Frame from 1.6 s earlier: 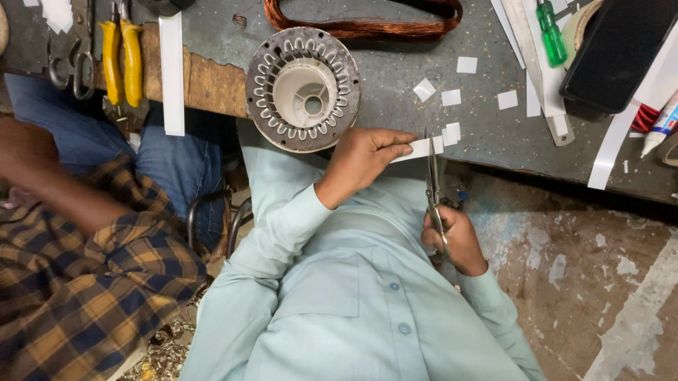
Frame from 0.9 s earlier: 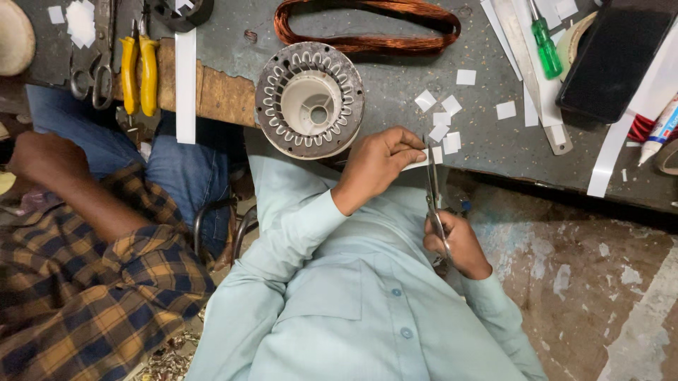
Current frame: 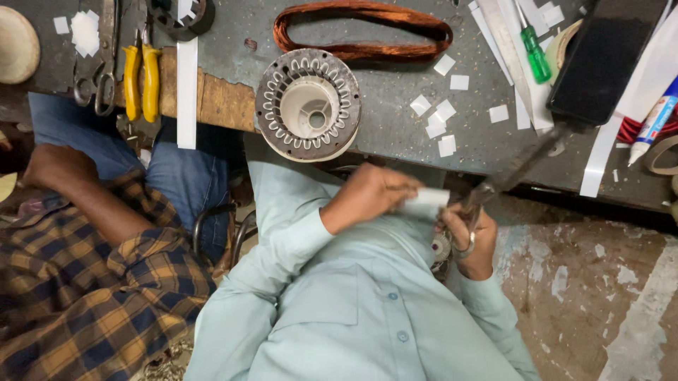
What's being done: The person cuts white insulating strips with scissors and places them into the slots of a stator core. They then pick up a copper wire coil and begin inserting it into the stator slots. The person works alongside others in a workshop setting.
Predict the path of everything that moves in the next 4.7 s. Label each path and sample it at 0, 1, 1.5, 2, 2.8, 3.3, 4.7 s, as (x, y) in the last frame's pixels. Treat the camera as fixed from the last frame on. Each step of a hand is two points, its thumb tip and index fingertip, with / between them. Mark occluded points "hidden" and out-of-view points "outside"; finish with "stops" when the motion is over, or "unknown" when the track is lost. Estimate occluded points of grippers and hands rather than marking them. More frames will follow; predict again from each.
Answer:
large steel scissors: (489, 188) (433, 215) (430, 209) (489, 186) (424, 203) (482, 180) (421, 206)
short white insulating strip: (427, 198) (418, 158) (413, 157) (434, 207) (419, 153) (434, 204) (416, 154)
left hand: (414, 195)/(422, 184) (410, 158)/(413, 147) (414, 154)/(416, 147) (428, 202)/(435, 193) (411, 152)/(404, 147) (427, 212)/(429, 199) (404, 155)/(412, 142)
right hand: (446, 217)/(444, 214) (429, 250)/(431, 243) (419, 241)/(428, 242) (445, 209)/(444, 208) (416, 240)/(422, 240) (439, 213)/(438, 206) (411, 244)/(417, 237)

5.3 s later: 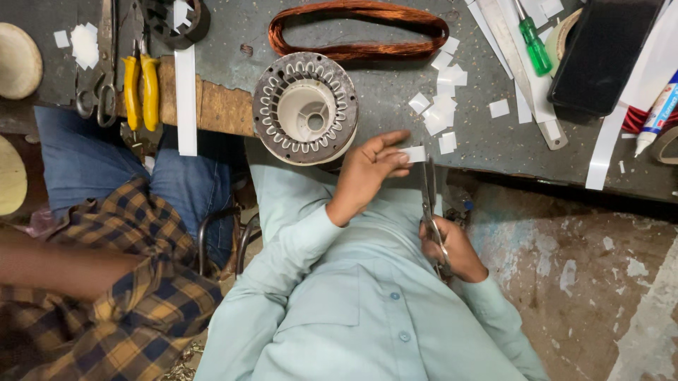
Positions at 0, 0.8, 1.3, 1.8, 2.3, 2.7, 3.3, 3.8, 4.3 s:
large steel scissors: (428, 208) (467, 200) (526, 110) stops
short white insulating strip: (412, 155) hidden hidden hidden hidden hidden (402, 167) (399, 169) hidden
pile of small white squares: (439, 107) (439, 107) (439, 107) (436, 102) (440, 104) (428, 76) stops
small white square: (447, 143) (447, 143) (447, 143) (447, 143) (435, 142) (425, 141) (411, 140) (415, 149) (495, 180)
left hand: (403, 156)/(408, 137) (422, 172)/(423, 161) (403, 122)/(409, 111) (408, 125)/(419, 113) (408, 126)/(415, 116) (394, 188)/(408, 184) (395, 171)/(407, 154) (392, 168)/(400, 157) (471, 135)/(475, 82)
right hand: (421, 246)/(422, 238) (447, 233)/(456, 224) (525, 153)/(535, 137) (471, 104)/(448, 76) (454, 117)/(471, 98) (433, 140)/(433, 125) (411, 163)/(409, 142) (413, 162)/(414, 151) (508, 191)/(514, 183)

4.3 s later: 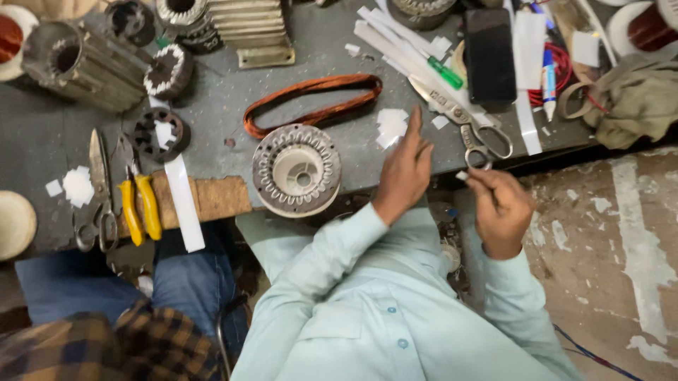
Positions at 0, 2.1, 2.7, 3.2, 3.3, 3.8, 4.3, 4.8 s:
left hand: (428, 150)/(414, 112) (386, 151)/(392, 132) (384, 144)/(386, 126) (380, 149)/(385, 129) (380, 147)/(385, 129) (382, 149)/(387, 135) (378, 154)/(384, 141) (378, 151)/(382, 139)

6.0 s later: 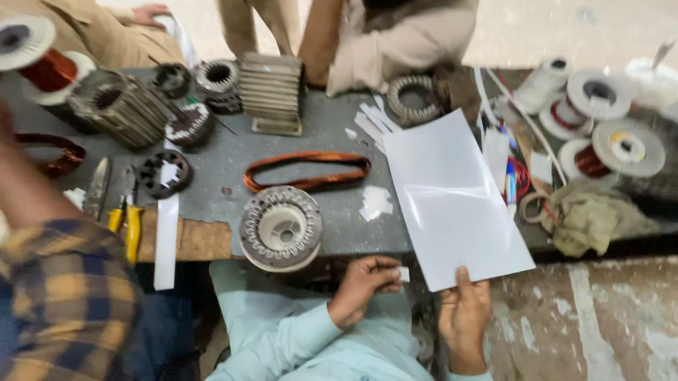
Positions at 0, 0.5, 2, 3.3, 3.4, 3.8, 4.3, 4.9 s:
large steel scissors: hidden hidden hidden (402, 192) (401, 188) (411, 219) (424, 335) (422, 320)
short white insulating strip: (403, 274) (409, 287) (411, 263) (433, 252) (434, 250) (434, 256) (415, 275) (414, 276)
large white insulating sheet: (453, 201) (444, 203) (462, 196) (452, 181) (454, 182) (450, 180) (449, 188) (448, 191)
left hand: (396, 272)/(400, 266) (404, 284)/(407, 280) (408, 264)/(410, 259) (427, 252)/(428, 249) (428, 251)/(429, 248) (426, 256)/(428, 251) (410, 272)/(411, 267) (410, 275)/(410, 271)
right hand: (462, 268)/(469, 254) (450, 278)/(451, 263) (457, 275)/(453, 246) (451, 241)/(450, 230) (452, 238)/(450, 226) (443, 279)/(451, 266) (419, 365)/(421, 367) (411, 347)/(416, 341)

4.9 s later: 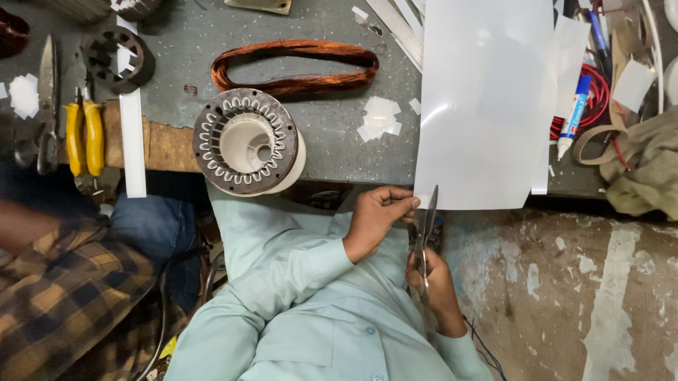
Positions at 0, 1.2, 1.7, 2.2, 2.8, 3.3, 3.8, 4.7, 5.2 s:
short white insulating strip: (422, 201) (422, 202) (421, 203) (387, 175) (335, 133) stops
large white insulating sheet: (484, 101) (485, 106) (485, 108) (481, 104) (486, 124) (479, 128) (476, 140) (467, 142) (464, 153)
left hand: (414, 201)/(415, 196) (414, 202)/(415, 197) (413, 203)/(415, 198) (362, 164)/(363, 155) (423, 200)/(426, 189) (418, 204)/(421, 195) (419, 201)/(421, 191) (416, 185)/(412, 171) (409, 186)/(408, 171)
right hand: (403, 272)/(411, 266) (409, 273)/(414, 265) (410, 271)/(414, 273) (408, 269)/(413, 272) (406, 292)/(411, 293) (404, 286)/(408, 283) (405, 290)/(409, 285) (400, 282)/(406, 279) (400, 272)/(404, 271)

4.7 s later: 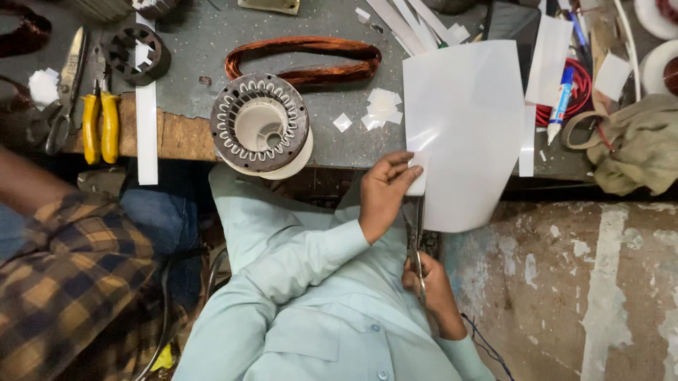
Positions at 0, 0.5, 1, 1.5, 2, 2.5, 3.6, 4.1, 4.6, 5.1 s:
large steel scissors: (416, 235) (417, 231) (413, 232) (412, 226) (413, 216) (414, 209) (415, 182) (423, 135) (421, 123) (443, 126)
large white insulating sheet: (464, 132) (461, 143) (456, 151) (458, 140) (461, 138) (468, 147) (468, 142) (468, 116) (468, 115) (464, 119)
left hand: (417, 173)/(413, 161) (411, 174)/(410, 161) (410, 167)/(408, 153) (407, 171)/(405, 155) (409, 166)/(406, 149) (411, 153)/(407, 135) (411, 119)/(408, 98) (413, 79)/(411, 57) (410, 64)/(409, 44) (404, 191)/(410, 182)
right hand: (403, 273)/(408, 270) (402, 262)/(406, 261) (399, 269)/(404, 265) (399, 261)/(402, 260) (397, 248)/(401, 245) (392, 240)/(400, 231) (391, 216)/(399, 214) (402, 169)/(401, 170) (400, 158)/(402, 163) (425, 163)/(424, 167)

